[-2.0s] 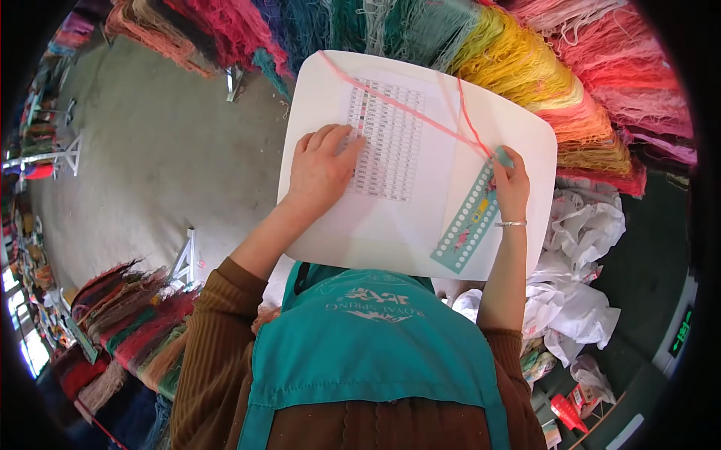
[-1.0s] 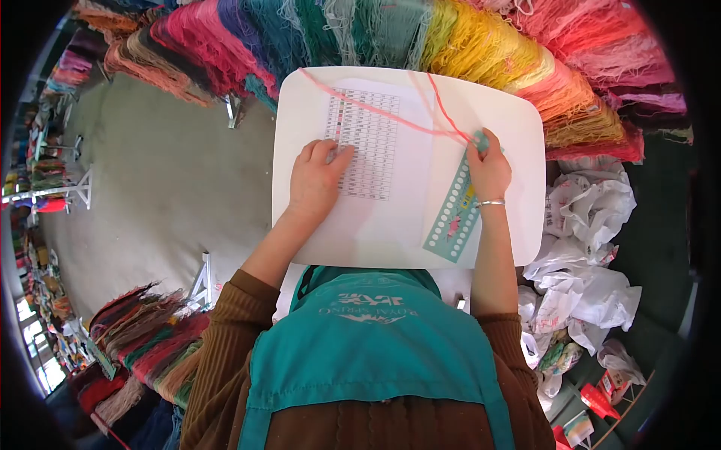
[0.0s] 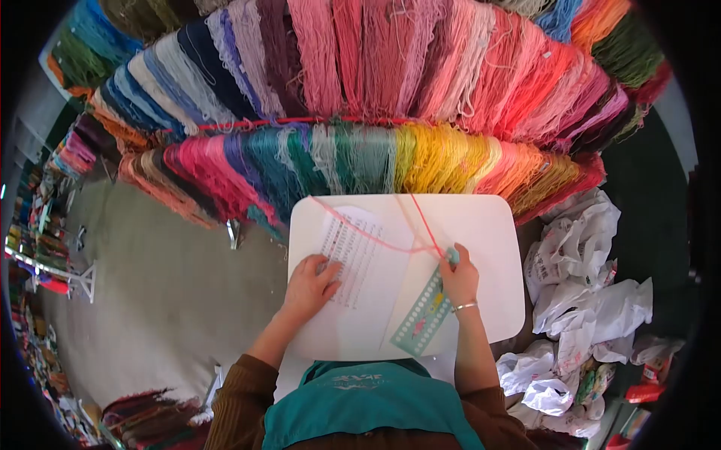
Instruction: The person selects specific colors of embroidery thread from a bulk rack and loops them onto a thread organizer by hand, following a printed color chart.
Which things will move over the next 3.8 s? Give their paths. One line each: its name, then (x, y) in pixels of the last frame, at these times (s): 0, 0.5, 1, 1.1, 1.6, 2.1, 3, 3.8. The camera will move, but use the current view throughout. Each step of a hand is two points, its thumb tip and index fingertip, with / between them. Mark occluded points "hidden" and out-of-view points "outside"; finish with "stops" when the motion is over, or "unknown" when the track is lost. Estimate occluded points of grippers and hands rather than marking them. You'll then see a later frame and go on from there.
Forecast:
teal thread organizer card: (427, 307) (392, 301) stops
right hand: (444, 259)/(456, 245) (396, 161)/(398, 160) (378, 47)/(392, 50) (374, 41)/(390, 41) (421, 57)/(444, 51) (403, 80)/(426, 66) (409, 64)/(427, 53) (373, 36)/(378, 36)

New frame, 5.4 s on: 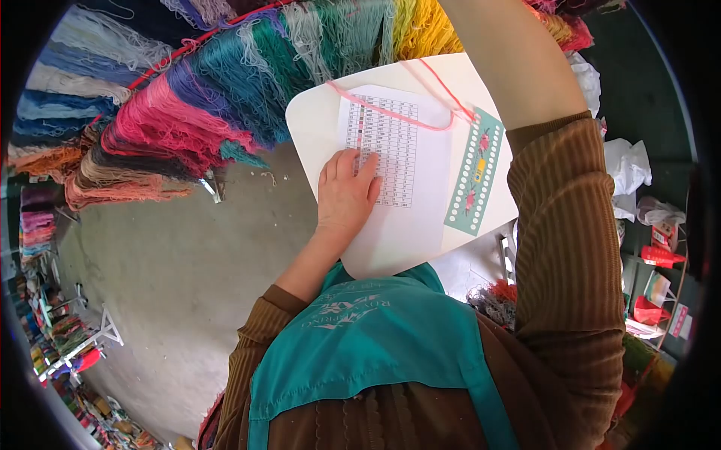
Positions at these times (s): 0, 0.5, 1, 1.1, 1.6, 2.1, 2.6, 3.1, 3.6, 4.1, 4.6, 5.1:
dusty rose thread length: hidden hidden hidden outside outside outside outside outside (483, 51) (513, 237) (624, 213) (624, 220)

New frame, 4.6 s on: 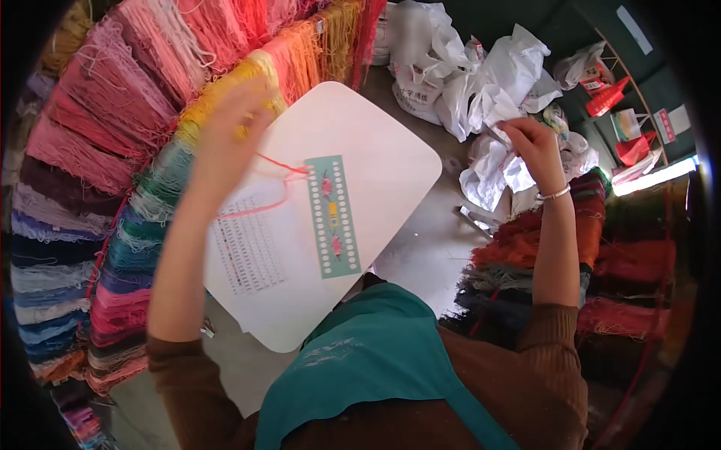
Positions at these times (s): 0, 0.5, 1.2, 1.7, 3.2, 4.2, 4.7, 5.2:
dusty rose thread length: (496, 127) (501, 133) (568, 116) (554, 101) (572, 69) (568, 70) (566, 71) (549, 54)
left hand: (266, 115)/(271, 90) (483, 130)/(479, 134) (510, 146)/(508, 153) (476, 159)/(477, 168) (499, 132)/(499, 134) unknown
right hand: (508, 130)/(502, 130) (520, 140)/(517, 141) (638, 91)/(634, 93) unknown

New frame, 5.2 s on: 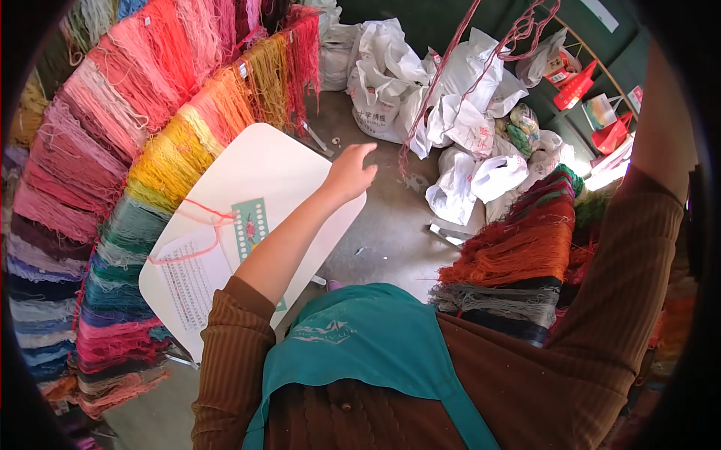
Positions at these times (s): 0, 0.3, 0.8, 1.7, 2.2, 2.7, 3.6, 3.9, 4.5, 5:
teal thread organizer card: (252, 233) (252, 233) (252, 233) (252, 233) (252, 233) (252, 233) (252, 233) (252, 233) (252, 233) (257, 263)
dusty rose thread length: (453, 45) (466, 49) (466, 47) (454, 51) (465, 56) (471, 11) (348, 151) (340, 208) (240, 239) (248, 235)
left hand: (376, 171)/(373, 148) (405, 150)/(409, 129) (395, 144)/(401, 144) (384, 151)/(387, 155) (370, 195)/(370, 194) (380, 87)/(383, 78) (281, 124)/(288, 132) (282, 200)/(286, 206) (234, 237)/(234, 228) (225, 240)/(229, 236)

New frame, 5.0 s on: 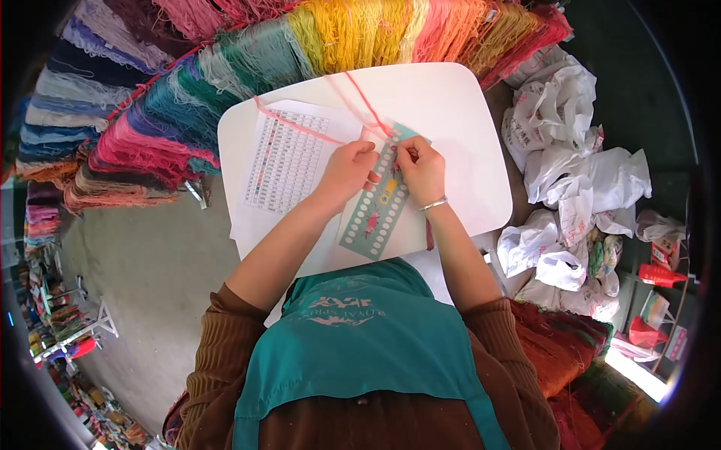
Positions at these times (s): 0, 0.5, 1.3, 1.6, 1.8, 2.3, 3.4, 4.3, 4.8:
teal thread organizer card: (380, 196) (393, 201) stops
dusty rose thread length: (398, 166) (392, 161) (370, 158) (381, 164) (382, 155) (381, 152) (301, 125) stops
left hand: (375, 154)/(376, 150) (378, 161)/(382, 156) (358, 155)/(363, 159) (377, 158)/(381, 171) (383, 154)/(385, 166) (362, 148)/(359, 157) (246, 163)/(251, 148) (261, 188)/(259, 171) (260, 189)/(258, 176)
right hand: (401, 148)/(401, 150) (397, 157)/(399, 157) (383, 159)/(391, 156) (381, 157)/(390, 151) (384, 152)/(389, 148) (384, 151)/(386, 134) (379, 165)/(387, 133) (378, 161)/(390, 134) (377, 156)/(390, 130)

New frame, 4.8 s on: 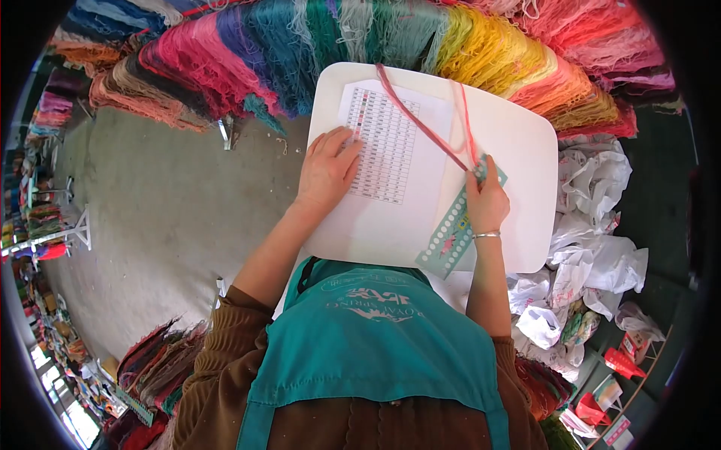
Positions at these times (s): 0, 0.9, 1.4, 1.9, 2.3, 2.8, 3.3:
teal thread organizer card: (460, 219) (439, 210) (435, 210) (441, 213) (441, 215) (444, 213) hidden
left hand: (355, 159)/(359, 146) (346, 159)/(351, 143) (346, 157)/(355, 142) (345, 157)/(357, 141) (341, 147)/(358, 133) (315, 54)/(326, 17) unknown
right hand: (470, 175)/(488, 158) (450, 197)/(468, 179) (450, 197)/(467, 183) (449, 197)/(465, 182) (439, 198)/(459, 178) (453, 187)/(458, 181) outside

